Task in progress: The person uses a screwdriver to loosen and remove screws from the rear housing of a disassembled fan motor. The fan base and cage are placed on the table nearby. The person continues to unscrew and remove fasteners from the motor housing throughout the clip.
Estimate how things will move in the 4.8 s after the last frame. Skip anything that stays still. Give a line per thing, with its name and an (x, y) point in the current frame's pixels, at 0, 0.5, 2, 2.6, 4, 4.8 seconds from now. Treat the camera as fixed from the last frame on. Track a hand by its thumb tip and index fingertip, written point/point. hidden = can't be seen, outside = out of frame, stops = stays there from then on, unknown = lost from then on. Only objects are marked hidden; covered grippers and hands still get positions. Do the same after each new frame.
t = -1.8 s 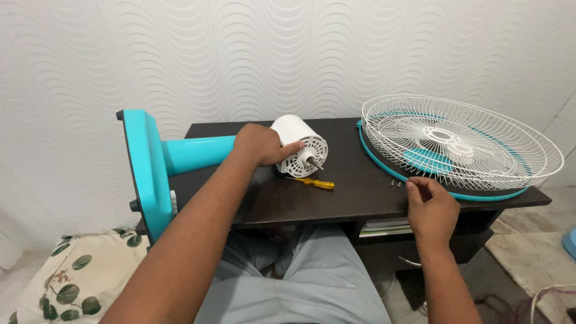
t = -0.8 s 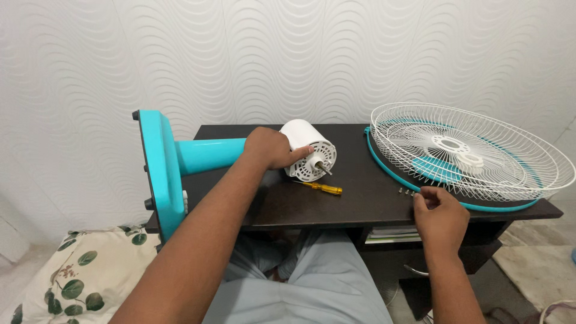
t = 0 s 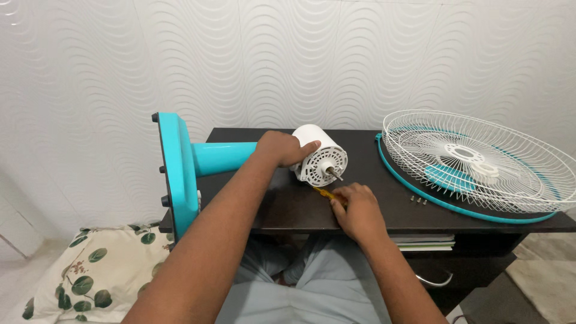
yellow-handled screwdriver: (328, 194) (345, 187) (341, 180) (340, 179) (334, 178) (335, 177)
right hand: (333, 202)/(336, 192) (345, 191)/(352, 189) (335, 175)/(344, 182) (333, 175)/(344, 182) (348, 175)/(342, 174) (341, 175)/(342, 175)

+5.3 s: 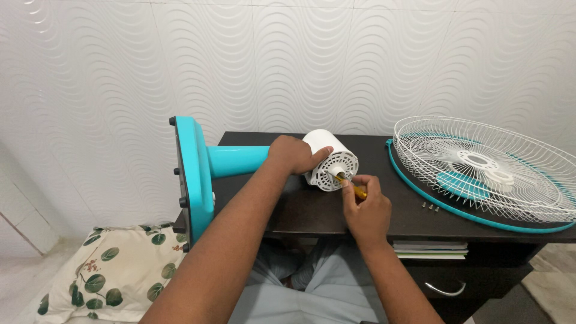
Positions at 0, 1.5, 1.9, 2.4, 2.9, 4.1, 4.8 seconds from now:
right hand: (346, 182)/(355, 182) (338, 190)/(343, 187) (339, 186)/(345, 186) (343, 183)/(351, 188) (345, 183)/(354, 187) (340, 183)/(347, 187) (339, 189)/(343, 186)

